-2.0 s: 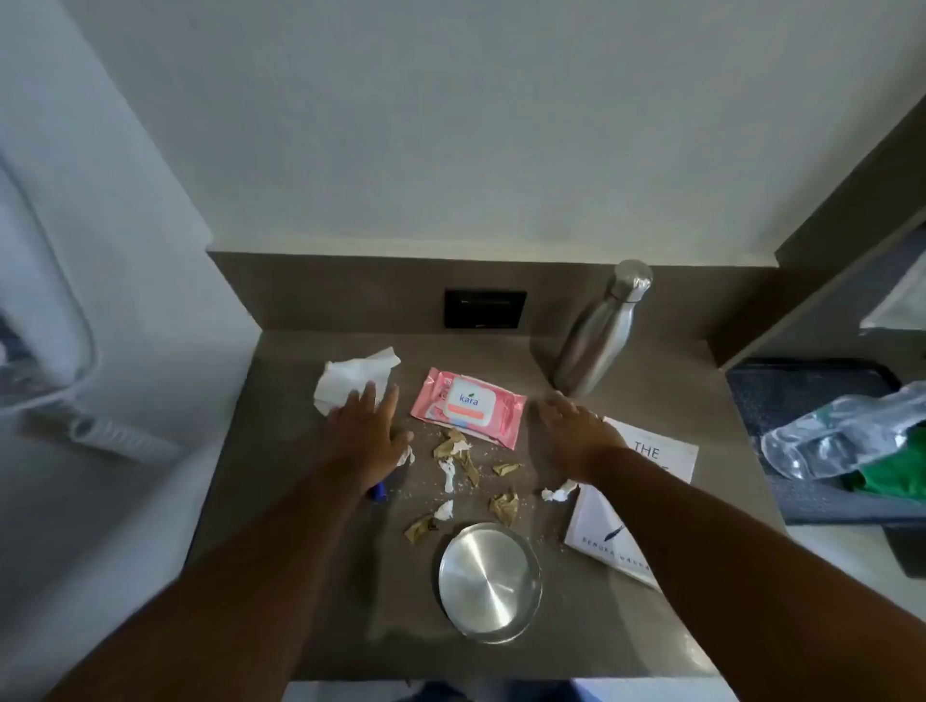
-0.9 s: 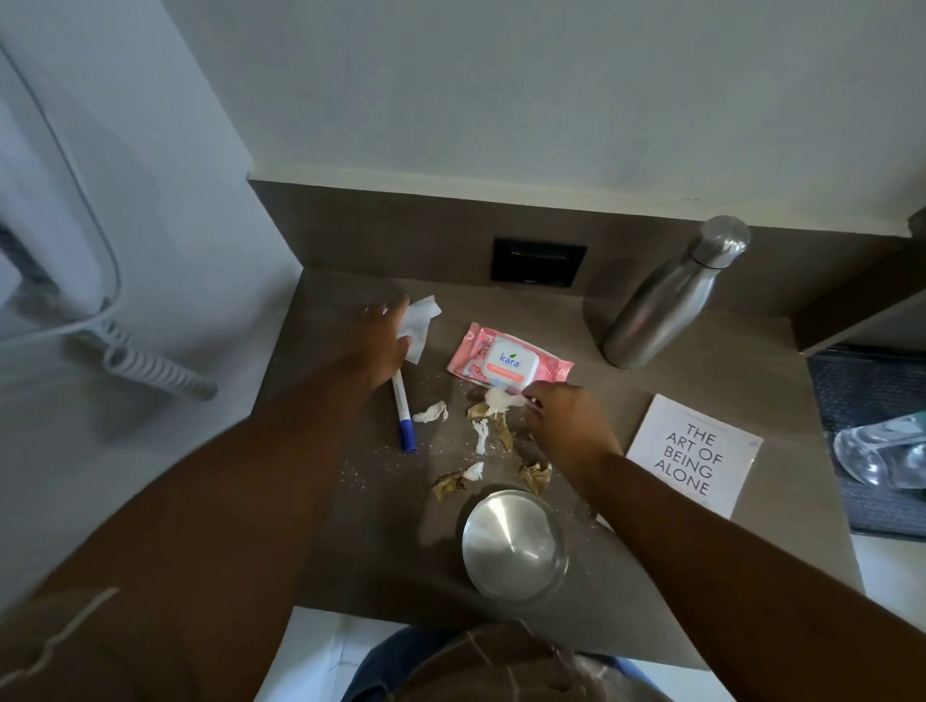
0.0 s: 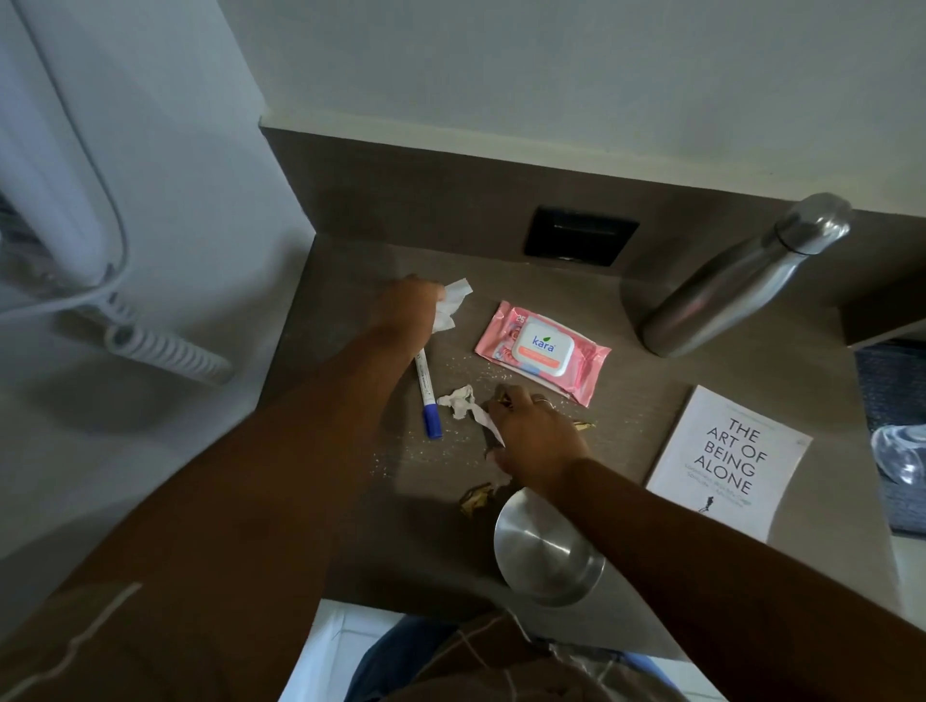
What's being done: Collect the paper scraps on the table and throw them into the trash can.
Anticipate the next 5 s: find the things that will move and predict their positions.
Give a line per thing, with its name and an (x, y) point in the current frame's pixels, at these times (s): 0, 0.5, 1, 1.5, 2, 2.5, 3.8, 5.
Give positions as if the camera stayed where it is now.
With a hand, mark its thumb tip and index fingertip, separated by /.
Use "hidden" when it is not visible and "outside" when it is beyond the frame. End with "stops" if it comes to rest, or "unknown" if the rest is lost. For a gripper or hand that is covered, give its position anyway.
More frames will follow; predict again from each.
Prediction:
white tissue: (450, 304) (465, 393) (487, 400) (462, 506) (467, 530) (536, 485) (717, 562) hidden
white and brown paper scraps: (485, 415) (559, 416) (548, 440) (509, 446) (505, 452) (604, 453) (731, 568) hidden
left hand: (437, 323)/(429, 303) (464, 384)/(471, 375) (483, 403)/(484, 395) (459, 490)/(480, 468) (480, 509)/(490, 486) (542, 461)/(549, 443) (714, 573)/(709, 551) outside/(727, 661)
right hand: (488, 451)/(487, 402) (573, 421)/(560, 387) (571, 455)/(562, 423) (529, 447)/(503, 421) (528, 454)/(507, 425) (608, 466)/(615, 473) (735, 588)/(736, 563) outside/(871, 701)

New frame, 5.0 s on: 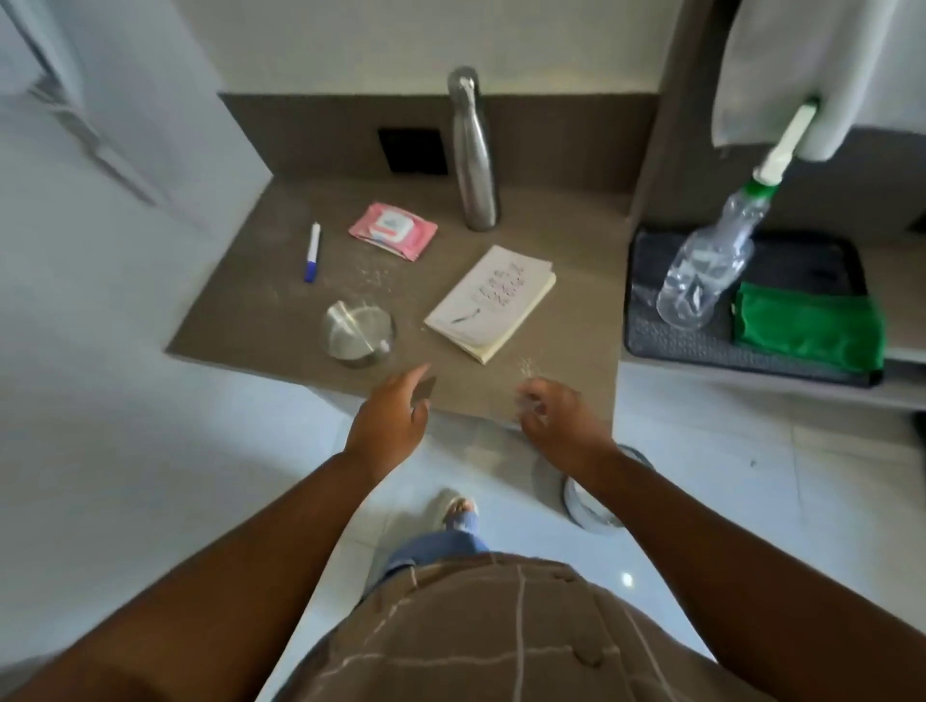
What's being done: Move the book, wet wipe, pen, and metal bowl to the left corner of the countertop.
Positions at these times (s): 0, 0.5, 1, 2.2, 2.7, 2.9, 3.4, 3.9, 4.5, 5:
white paperback book: (492, 301) (492, 301) (487, 303) (296, 173) (270, 200) (271, 201) (253, 197) stops
pink wet wipe pack: (392, 229) (392, 229) (400, 235) (231, 216) (212, 261) (212, 259) (271, 197) (297, 197) (293, 186) (293, 186)
white pen with blue cap: (313, 252) (313, 252) (313, 252) (313, 252) (313, 252) (313, 252) (313, 252) (313, 254) (343, 230) (366, 244)
round metal bowl: (359, 333) (359, 333) (359, 333) (359, 333) (359, 333) (359, 333) (359, 333) (359, 333) (359, 333) (337, 314)
left hand: (424, 403)/(423, 368) (362, 258)/(360, 234) (383, 254)/(405, 209) (247, 228)/(209, 211) (229, 276)/(190, 266) (229, 272)/(191, 262) (278, 212)/(258, 184) (292, 217)/(289, 191) (308, 258)/(295, 269) (306, 307)/(298, 319)
right hand: (524, 414)/(516, 397) (488, 319)/(515, 308) (483, 290)/(526, 311) (326, 162)/(326, 168) (290, 193)/(300, 198) (286, 192)/(305, 196) (321, 224)/(323, 228) (307, 253)/(316, 255) (334, 232)/(348, 239) (356, 243)/(372, 251)

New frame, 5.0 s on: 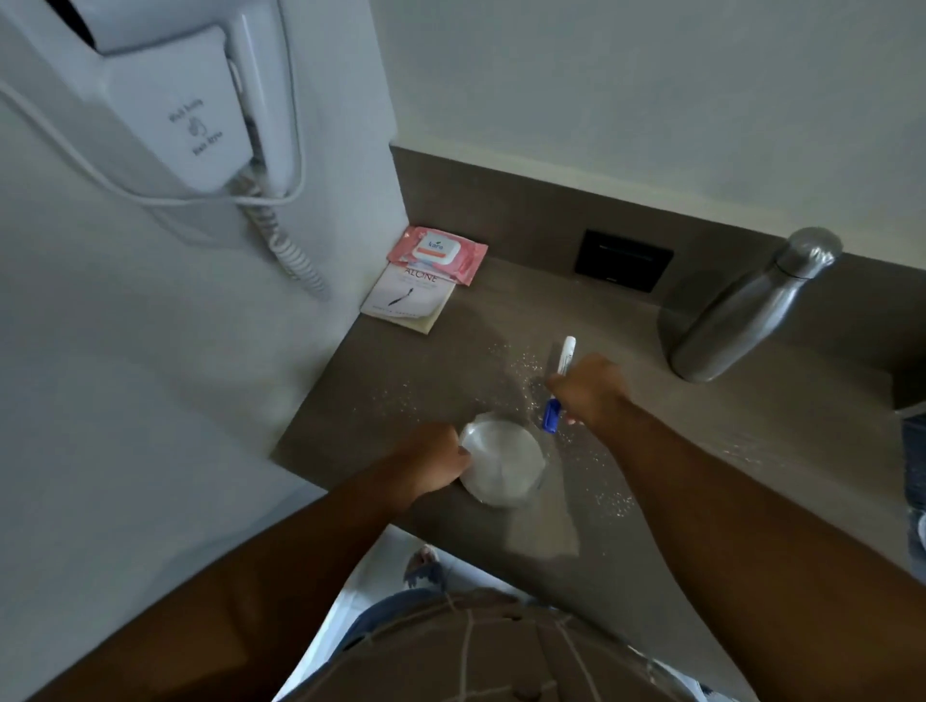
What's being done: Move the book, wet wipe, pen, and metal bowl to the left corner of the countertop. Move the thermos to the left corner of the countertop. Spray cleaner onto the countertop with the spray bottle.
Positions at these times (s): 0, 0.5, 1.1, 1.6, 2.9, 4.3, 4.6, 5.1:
white pen with blue cap: (558, 382) (533, 348) (418, 250) (390, 247) stops
round metal bowl: (501, 460) (404, 292) stops
steel thermos: (747, 311) (747, 311) (747, 311) (747, 311) (581, 221) (503, 228) stops
left hand: (466, 449)/(455, 466) (387, 304)/(389, 313) (396, 308)/(406, 320) (368, 313)/(378, 319) (595, 265)/(554, 223) (592, 382)/(556, 344) (833, 457)/(807, 394) (868, 457)/(832, 389)
right hand: (548, 381)/(563, 390) (525, 338)/(532, 359) (405, 243)/(413, 253) (440, 257)/(448, 269) (568, 176)/(588, 140) (713, 425)/(753, 391) outside outside

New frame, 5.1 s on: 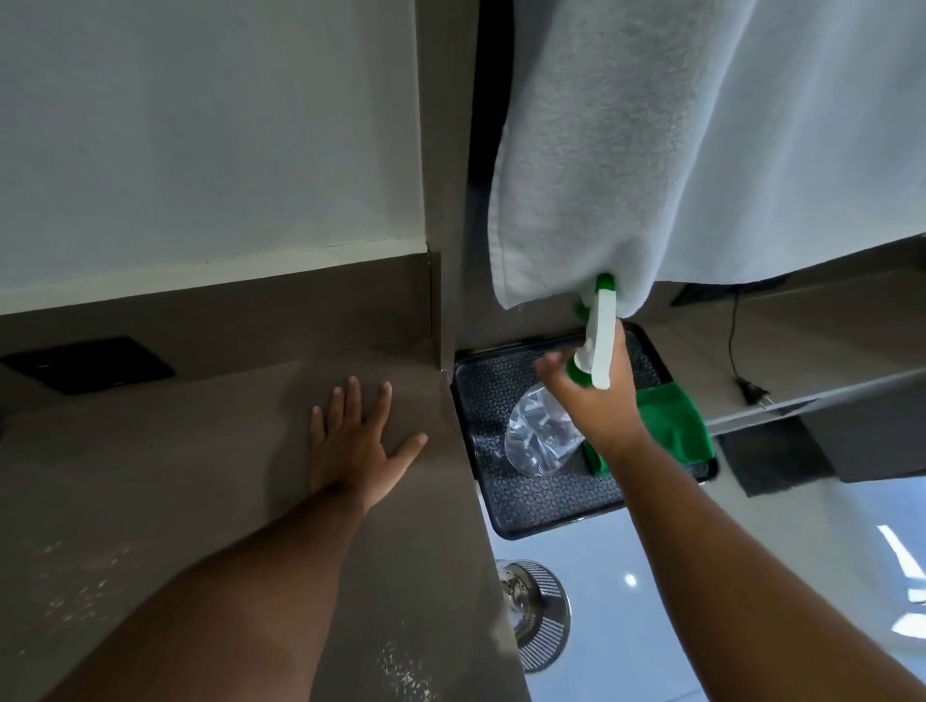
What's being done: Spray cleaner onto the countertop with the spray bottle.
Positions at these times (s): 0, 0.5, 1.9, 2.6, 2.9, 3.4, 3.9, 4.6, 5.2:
clear spray bottle: (558, 405) (592, 440) outside outside outside outside outside (555, 437) (563, 432)
left hand: (419, 433)/(382, 381) (420, 435)/(382, 383) outside outside outside outside outside (386, 433)/(352, 388) (386, 430)/(350, 387)
right hand: (543, 364)/(569, 321) (586, 401)/(590, 391) outside outside outside outside outside (564, 364)/(572, 373) (631, 452)/(626, 469)

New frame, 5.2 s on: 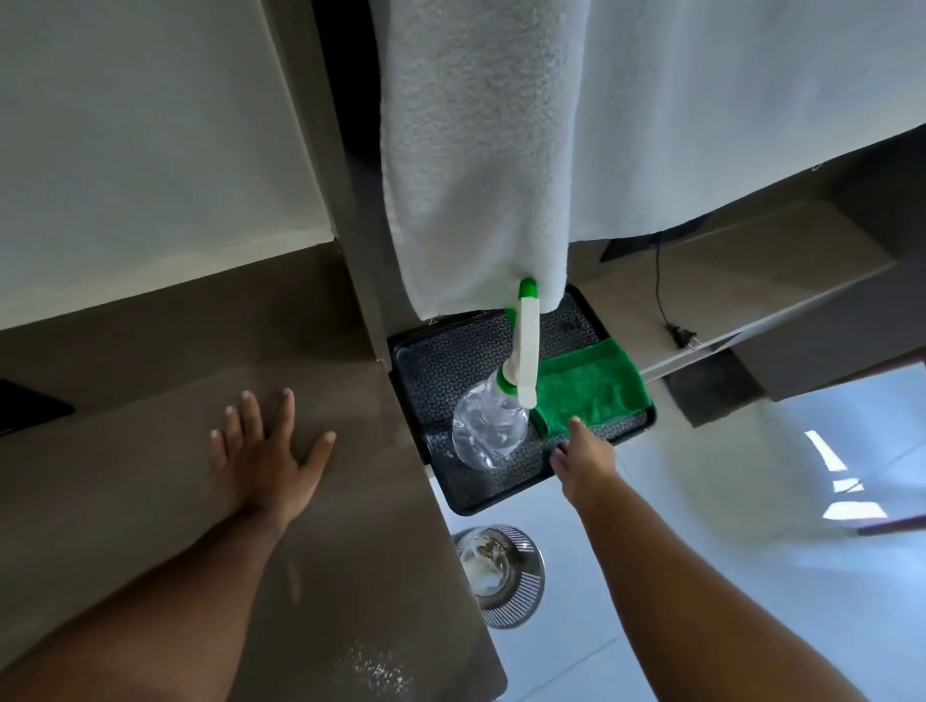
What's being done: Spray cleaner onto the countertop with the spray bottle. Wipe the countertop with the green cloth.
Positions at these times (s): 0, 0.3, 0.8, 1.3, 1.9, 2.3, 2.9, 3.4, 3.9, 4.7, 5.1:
green cloth: (589, 386) (594, 383) (590, 424) (385, 490) (332, 438) (400, 518) (404, 609) outside (392, 524) (381, 429) (154, 589)
left hand: (325, 432)/(280, 393) (325, 434)/(280, 392) (322, 433)/(277, 395) (244, 442)/(203, 410) (165, 469)/(130, 440) (155, 469)/(129, 436) (156, 472)/(134, 438) (155, 472)/(134, 436) (157, 473)/(132, 439) (157, 470)/(133, 438) outside
right hand: (571, 412)/(569, 429) (551, 405)/(551, 412) (605, 430)/(602, 432) (416, 529)/(411, 535) (266, 433)/(272, 388) (337, 525)/(344, 465) (336, 619)/(335, 546) outside/(190, 660) (335, 517)/(357, 459) (331, 422)/(344, 374) (75, 626)/(65, 558)

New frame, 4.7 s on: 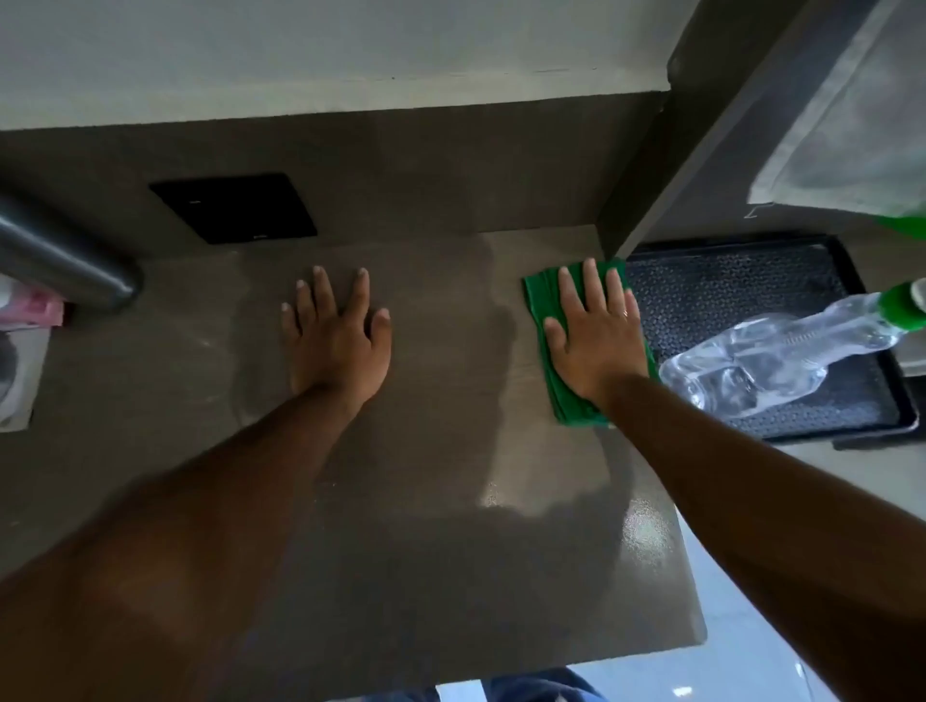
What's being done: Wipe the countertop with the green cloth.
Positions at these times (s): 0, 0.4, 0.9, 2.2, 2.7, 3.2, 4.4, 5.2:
green cloth: (587, 342) (362, 425) (448, 363) (186, 450) (212, 394) outside (50, 639) outside
left hand: (377, 316)/(356, 279) (124, 523)/(71, 511) (65, 572)/outside (65, 575)/outside (249, 380)/(192, 334) (28, 582)/outside (128, 635)/(64, 579) (14, 518)/outside
right hand: (554, 317)/(575, 270) (305, 433)/(300, 370) (390, 357)/(396, 308) (280, 406)/(290, 354) (300, 413)/(300, 359) stops

